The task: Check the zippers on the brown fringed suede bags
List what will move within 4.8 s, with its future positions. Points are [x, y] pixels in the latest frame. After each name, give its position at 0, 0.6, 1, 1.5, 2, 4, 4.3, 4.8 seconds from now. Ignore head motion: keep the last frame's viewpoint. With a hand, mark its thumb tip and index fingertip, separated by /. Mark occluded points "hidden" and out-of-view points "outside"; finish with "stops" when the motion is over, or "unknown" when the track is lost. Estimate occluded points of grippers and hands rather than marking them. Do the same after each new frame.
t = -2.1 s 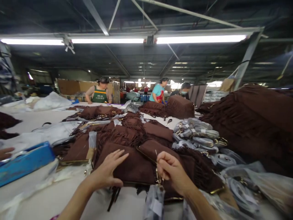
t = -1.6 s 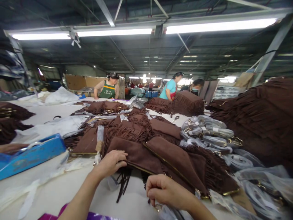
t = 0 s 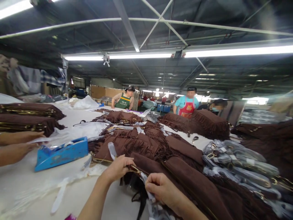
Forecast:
brown fringed suede bag: [146, 170] [154, 180] [156, 179] [155, 177] [153, 177] [154, 177] [150, 179] [151, 179]
left hand: [128, 170]/[136, 172] [128, 191]/[138, 172] [134, 187]/[141, 182] [144, 173]/[140, 182] [143, 162]/[145, 161] [165, 179]/[169, 177] [170, 187]/[174, 183] [153, 190]/[161, 187]
right hand: [146, 187]/[148, 190] [216, 217]/outside [218, 216]/outside outside [160, 210]/[155, 213] [189, 195]/[184, 196] [190, 192]/[186, 192] [188, 192]/[186, 194]

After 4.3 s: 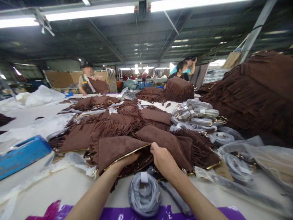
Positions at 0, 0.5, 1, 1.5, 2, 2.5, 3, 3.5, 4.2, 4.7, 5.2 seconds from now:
brown fringed suede bag: [126, 153] [124, 152] [122, 155] [122, 155] [121, 156] [122, 154] [123, 153] [124, 154] [118, 152] [117, 152] [115, 151]
left hand: [139, 153]/[144, 148] [115, 164]/[125, 159] [107, 154]/[106, 154] [105, 156]/[105, 154] [102, 168]/[112, 160] [106, 162]/[102, 162] [105, 166]/[108, 161] [107, 159]/[108, 166] [124, 154]/[121, 163] unknown
right hand: [154, 152]/[151, 153] [153, 152]/[151, 155] [125, 160]/[125, 167] [107, 164]/[114, 166] [109, 158]/[115, 162] [115, 165]/[117, 167] [112, 161]/[112, 166] [115, 161]/[114, 165] [121, 139]/[123, 147] unknown

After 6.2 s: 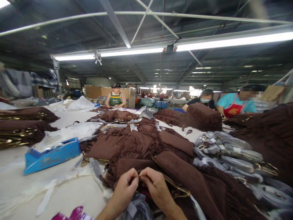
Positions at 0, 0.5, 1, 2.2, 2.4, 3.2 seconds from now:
brown fringed suede bag: [140, 172] [143, 174] [143, 176] [141, 181] [140, 182] [139, 188]
coiled plastic-wrapped strap: [136, 210] [138, 212] [145, 215] hidden hidden hidden
left hand: [138, 177]/[135, 183] [140, 177]/[139, 184] [130, 174]/[132, 179] [148, 186]/[156, 186] [149, 194]/[156, 193] outside/[188, 219]
right hand: [142, 177]/[139, 182] [142, 197]/[140, 199] outside [197, 206]/[180, 197] [199, 209]/[188, 206] outside

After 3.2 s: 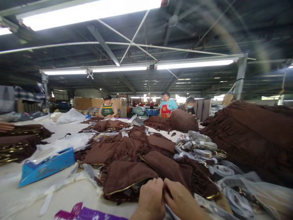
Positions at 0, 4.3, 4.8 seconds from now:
brown fringed suede bag: [129, 177] [123, 169] [123, 169]
left hand: [161, 197]/[164, 191] [72, 175]/[76, 175] [72, 176]/[78, 169]
right hand: [167, 191]/[164, 193] [107, 167]/[105, 174] [94, 156]/[93, 160]

